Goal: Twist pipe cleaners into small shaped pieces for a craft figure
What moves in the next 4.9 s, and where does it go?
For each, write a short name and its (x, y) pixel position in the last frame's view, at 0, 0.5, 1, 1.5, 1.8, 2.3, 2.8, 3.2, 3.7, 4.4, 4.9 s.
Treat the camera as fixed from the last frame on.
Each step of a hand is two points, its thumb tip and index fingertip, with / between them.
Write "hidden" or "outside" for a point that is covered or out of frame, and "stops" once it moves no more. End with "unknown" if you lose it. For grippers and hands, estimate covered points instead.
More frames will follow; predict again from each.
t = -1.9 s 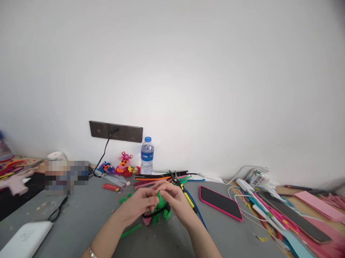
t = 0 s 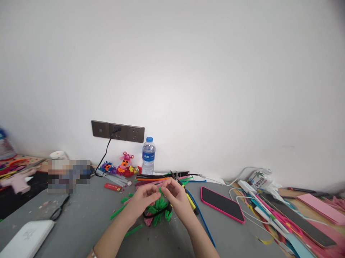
left hand: (163, 191)/(158, 198) (164, 192)/(162, 198) (160, 186)/(156, 197) (162, 191)/(157, 202) (163, 193)/(157, 203) (163, 193)/(158, 202) (163, 193)/(162, 203) (162, 192)/(162, 206) (161, 191)/(161, 203) (162, 190)/(163, 205) (162, 188)/(162, 200)

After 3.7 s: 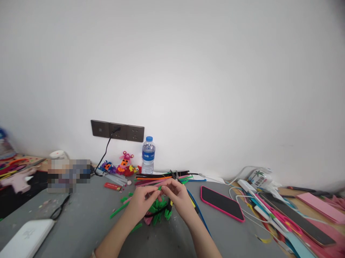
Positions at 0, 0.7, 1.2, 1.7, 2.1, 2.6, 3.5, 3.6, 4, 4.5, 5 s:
small twisted green pipe cleaner piece: (160, 188) (161, 189) (160, 188) (159, 195) (158, 185) (153, 181) (151, 179) (151, 180) (154, 184) (158, 186) (158, 186)
left hand: (160, 190)/(161, 202) (162, 189)/(163, 204) (161, 187)/(162, 199) (159, 189)/(152, 207) (157, 184)/(156, 198) (152, 183)/(156, 184) (150, 182)/(154, 185) (150, 182)/(154, 187) (151, 185)/(154, 187) (155, 188)/(158, 188) (156, 189)/(158, 198)
right hand: (162, 186)/(161, 189) (164, 187)/(161, 190) (163, 187)/(163, 190) (160, 194)/(160, 196) (161, 187)/(161, 188) (157, 187)/(155, 183) (155, 189)/(151, 180) (155, 189)/(151, 179) (156, 187)/(153, 182) (160, 183)/(157, 183) (160, 185)/(159, 187)

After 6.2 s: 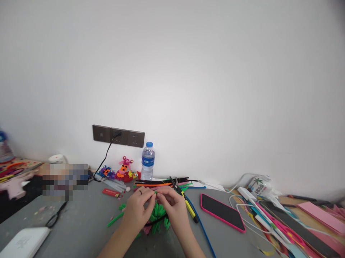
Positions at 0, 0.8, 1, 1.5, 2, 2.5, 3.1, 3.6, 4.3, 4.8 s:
left hand: (153, 194)/(156, 199) (153, 194)/(156, 200) (153, 193)/(155, 199) (153, 194)/(157, 198) (155, 192)/(153, 199) (155, 193)/(156, 192) (154, 193)/(155, 195) stops
right hand: (157, 195)/(156, 194) (158, 193)/(155, 193) (158, 194)/(155, 194) (157, 195)/(155, 195) (160, 192)/(158, 196) (160, 190)/(158, 196) (162, 188)/(161, 197) (160, 190)/(161, 197) stops

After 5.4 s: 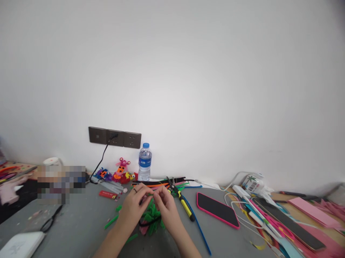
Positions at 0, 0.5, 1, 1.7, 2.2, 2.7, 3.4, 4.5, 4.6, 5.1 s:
small twisted green pipe cleaner piece: (153, 194) (153, 196) (154, 196) (149, 192) (126, 192) (127, 197) (129, 198) (125, 201) (126, 202) (137, 189)
short green pipe cleaner: (133, 237) (133, 237) (133, 237) (133, 237) (133, 237) (133, 237) (122, 246) (125, 242) stops
left hand: (150, 195)/(153, 196) (149, 196)/(154, 197) (150, 197)/(154, 197) (146, 191)/(149, 193) (125, 191)/(128, 192) (124, 199)/(128, 199) (126, 200)/(129, 200) (124, 204)/(124, 204) (123, 205)/(125, 204) (139, 190)/(137, 191)
right hand: (155, 192)/(156, 198) (155, 192)/(157, 200) (155, 192)/(158, 201) (153, 194)/(152, 199) (151, 197)/(150, 200) (143, 212)/(141, 210) (132, 243)/(130, 244) (135, 239)/(131, 241) stops

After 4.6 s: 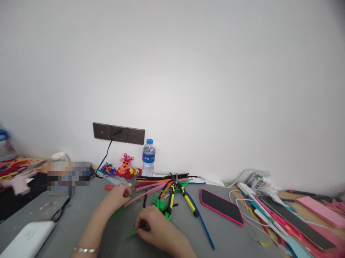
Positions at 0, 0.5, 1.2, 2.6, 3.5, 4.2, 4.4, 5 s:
small twisted green pipe cleaner piece: (130, 196) (141, 183) (155, 187) (130, 184) (132, 188) (130, 190) (131, 191) (133, 188)
short green pipe cleaner: (131, 234) (130, 234) (133, 227) (129, 229) (129, 231) (143, 198) (150, 189) (154, 184)
left hand: (127, 198)/(130, 198) (144, 185)/(141, 186) (155, 186)/(154, 197) (130, 186)/(130, 189) (131, 189)/(129, 196) (127, 194)/(131, 194) (127, 197)/(131, 195) (131, 192)/(134, 192)
right hand: (139, 231)/(135, 232) (138, 229)/(135, 232) (155, 189)/(158, 191) (137, 225)/(136, 225) (139, 228)/(138, 230) (149, 205)/(143, 200) (156, 199)/(150, 193) (155, 193)/(153, 192)

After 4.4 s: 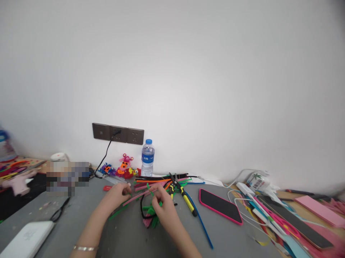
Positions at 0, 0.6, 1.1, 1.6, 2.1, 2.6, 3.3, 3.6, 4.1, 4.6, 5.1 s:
small twisted green pipe cleaner piece: (130, 191) (133, 188) (138, 182) (153, 185) (150, 185) (150, 185) (153, 188) (154, 189) (154, 190) (154, 188) (154, 187)
short green pipe cleaner: (149, 189) (153, 184) (163, 182) (164, 180) (155, 184) (156, 186) (161, 191) (163, 190) stops
left hand: (127, 197)/(131, 195) (130, 192)/(133, 192) (138, 178)/(140, 179) (153, 184)/(153, 184) (152, 185)/(151, 184) (152, 185)/(152, 184) (153, 188)/(153, 188) (152, 189)/(153, 190) (152, 190)/(153, 193) (153, 188)/(152, 186) (154, 188)/(154, 186)
right hand: (154, 199)/(149, 193) (154, 193)/(152, 192) (163, 182)/(159, 186) (168, 180)/(167, 183) (158, 185)/(158, 188) (158, 186)/(158, 190) (156, 189)/(158, 194) (158, 188)/(161, 194) stops

